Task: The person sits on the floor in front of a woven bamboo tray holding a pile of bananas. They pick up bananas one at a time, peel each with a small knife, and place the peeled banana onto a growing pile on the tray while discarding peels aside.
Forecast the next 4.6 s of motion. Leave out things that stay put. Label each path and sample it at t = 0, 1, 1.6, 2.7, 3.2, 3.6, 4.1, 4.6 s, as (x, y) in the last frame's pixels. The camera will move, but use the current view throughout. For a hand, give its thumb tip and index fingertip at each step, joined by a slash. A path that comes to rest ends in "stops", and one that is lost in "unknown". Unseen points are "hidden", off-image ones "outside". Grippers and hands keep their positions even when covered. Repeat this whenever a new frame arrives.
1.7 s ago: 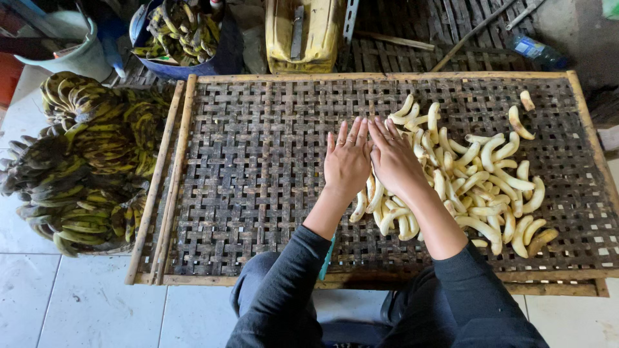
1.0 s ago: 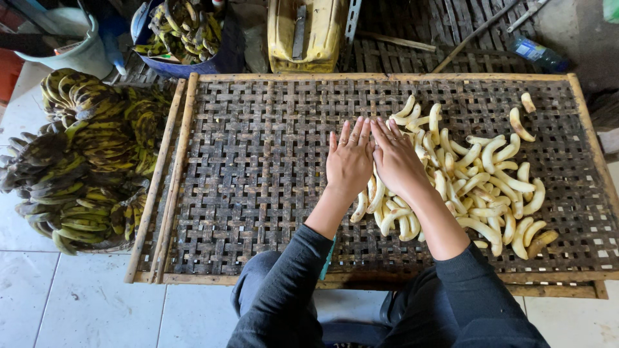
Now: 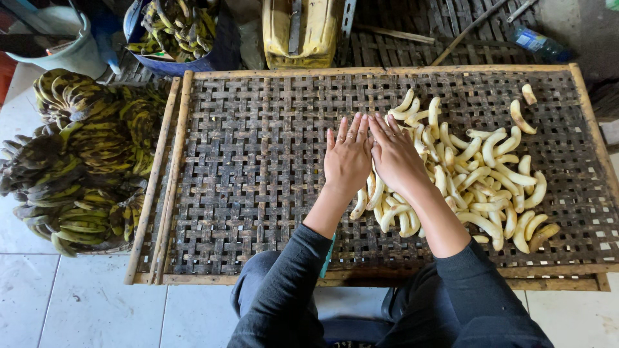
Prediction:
small knife with teal handle: (329, 254) (329, 254) (329, 254) (329, 254) (329, 254) (329, 254) (323, 223) (457, 241)
left hand: (368, 138)/(364, 116) (383, 174)/(385, 146) (400, 191)/(408, 154) (385, 208)/(379, 192) (377, 213)/(370, 199) (409, 217)/(402, 201) (325, 235)/(304, 227) (476, 242)/(456, 235)
right hand: (374, 141)/(372, 115) (386, 207)/(394, 212) (388, 316)/(383, 291) (416, 258)/(410, 238) (414, 272)/(406, 252) (427, 288)/(416, 268) (440, 320)/(424, 299) (476, 260)/(469, 243)

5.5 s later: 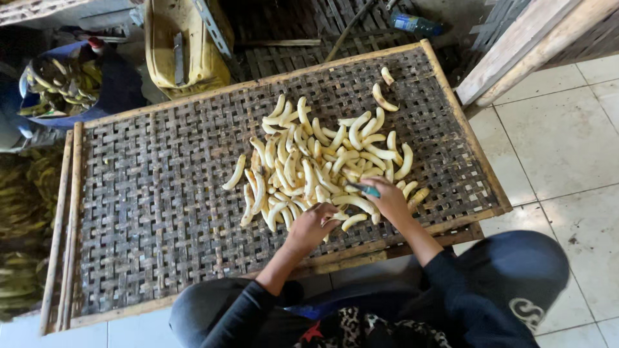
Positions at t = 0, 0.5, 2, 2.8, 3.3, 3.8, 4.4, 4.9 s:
small knife with teal handle: (363, 189) (357, 190) (293, 222) (285, 198) (281, 185) (275, 182) (327, 175) (326, 169)
peeled banana: hidden hidden (280, 193) (293, 198) (299, 201) (262, 203) (208, 216) (207, 217)
left hand: (338, 222)/(333, 212) (331, 207)/(327, 198) (255, 179)/(266, 168) (269, 181)/(280, 178) (286, 183)/(292, 178) (246, 193)/(260, 180) (185, 209)/(175, 207) (287, 186)/(290, 181)
right hand: (365, 192)/(363, 181) (362, 191)/(362, 176) (308, 229)/(300, 207) (308, 211)/(296, 189) (304, 195)/(291, 178) (271, 184)/(264, 160) (319, 186)/(337, 178) (325, 181)/(338, 185)

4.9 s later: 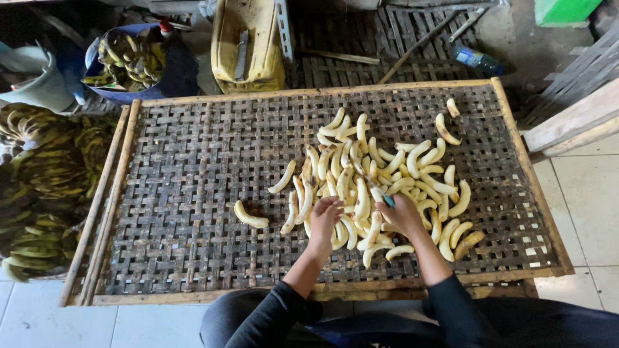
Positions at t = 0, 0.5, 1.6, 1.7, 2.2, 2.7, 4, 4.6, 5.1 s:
small knife with teal handle: (379, 191) (348, 213) hidden hidden (319, 200) (355, 170) (322, 229) (321, 228) (317, 211)
peeled banana: hidden (322, 200) (323, 206) (324, 207) (328, 213) (301, 209) (230, 201) stops
left hand: (336, 202)/(338, 197) (303, 178)/(312, 171) (306, 185)/(314, 179) (308, 187)/(316, 179) (318, 193)/(327, 186) (289, 191)/(300, 188) (284, 181)/(297, 172) (282, 174)/(295, 167) (289, 180)/(300, 174)
right hand: (374, 203)/(385, 210) (338, 215)/(340, 222) (333, 227)/(330, 205) (333, 224)/(329, 203) (333, 209)/(326, 191) (345, 174)/(357, 170) (332, 237)/(328, 213) (333, 237)/(324, 215) (329, 224)/(321, 203)

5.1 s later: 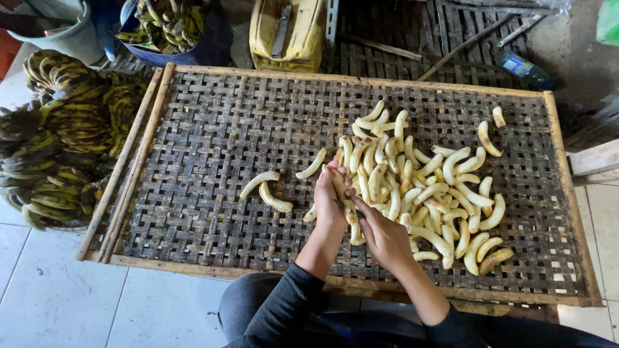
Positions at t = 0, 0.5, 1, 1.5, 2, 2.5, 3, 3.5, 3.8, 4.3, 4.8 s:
small knife with teal handle: (350, 204) (325, 181) (305, 163) (307, 168) (324, 210) (320, 215) (312, 202) (305, 192) (308, 180) (352, 177) (362, 190)
peeled banana with brown patches: (341, 191) (335, 197) (283, 202) (261, 189) stops
slender peeled banana: (313, 165) (313, 165) (308, 170) (296, 168) (290, 183) (289, 185) (305, 197) (311, 202) (300, 202) (294, 166) (293, 180)
left hand: (323, 168)/(335, 164) (319, 172)/(331, 169) (257, 189)/(269, 176) (270, 177)/(275, 174) (264, 167)/(271, 161) (264, 167)/(273, 159) (287, 174)/(296, 170) (304, 178)/(310, 174) (298, 178)/(311, 175) (296, 172)/(295, 154) (348, 195)/(326, 182)
right hand: (361, 219)/(356, 197) (345, 199)/(338, 177) (294, 169)/(296, 155) (292, 168)/(291, 159) (332, 218)/(328, 193) (327, 225)/(319, 201) (321, 212)/(314, 190) (320, 202)/(312, 184) (315, 186)/(314, 164) (356, 186)/(365, 159) (365, 201)/(377, 177)

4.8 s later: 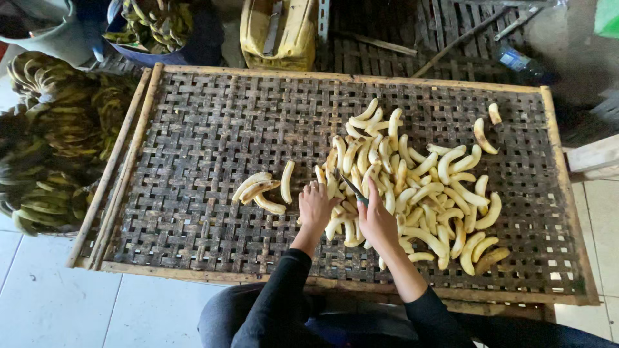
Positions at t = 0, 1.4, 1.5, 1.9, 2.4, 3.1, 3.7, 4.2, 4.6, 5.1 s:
small knife with teal handle: (356, 191) (327, 216) (321, 222) (321, 218) (314, 201) (305, 181) (304, 155) (325, 167) (341, 178) (345, 188)
long peeled banana: (331, 187) (293, 181) (295, 183) (296, 183) (306, 186) (313, 191) (283, 172) (275, 176) (270, 189) (270, 189)
left hand: (342, 196)/(320, 183) (272, 160)/(280, 148) (273, 157)/(281, 147) (273, 159)/(282, 149) (287, 161)/(297, 155) (302, 173)/(308, 169) (286, 170)/(281, 155) (276, 181)/(272, 161) (329, 183)/(310, 180) (324, 177)/(313, 176)
right hand: (360, 203)/(371, 178) (331, 227)/(333, 199) (329, 233)/(325, 206) (332, 230)/(325, 206) (328, 217)/(322, 194) (321, 192)/(314, 174) (310, 160)/(309, 132) (328, 175)/(336, 151) (344, 187)/(355, 165) (351, 202)/(363, 182)

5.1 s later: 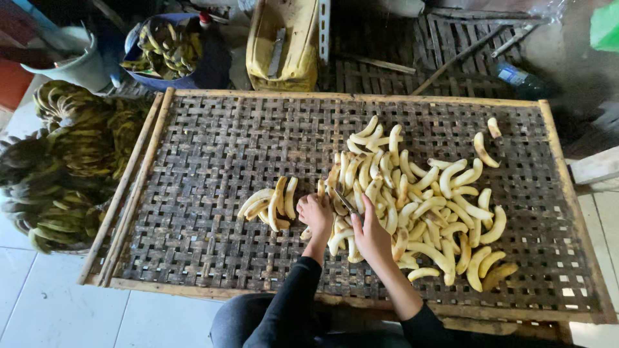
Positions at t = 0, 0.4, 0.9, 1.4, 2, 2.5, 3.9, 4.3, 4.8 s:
small knife with teal handle: (347, 203) (360, 220) (327, 229) (322, 223) (315, 206) (310, 194) (354, 198) (352, 209) (354, 221)
browned peeled banana: (311, 224) (331, 193) (301, 189) (304, 190) (319, 201) (327, 208) (295, 202) stops
left hand: (327, 192)/(316, 192) (314, 184)/(311, 171) (274, 172)/(284, 158) (277, 172)/(288, 162) (301, 177)/(311, 172) (315, 181)/(325, 178) (329, 208)/(307, 200) (321, 215)/(306, 200) (320, 213)/(309, 201)
right hand: (353, 217)/(365, 197) (365, 213)/(354, 205) (337, 240)/(335, 214) (334, 236)/(328, 212) (330, 219)/(323, 196) (331, 210)/(322, 190) (358, 209)/(368, 186) (357, 223)/(368, 200) (360, 234)/(371, 210)

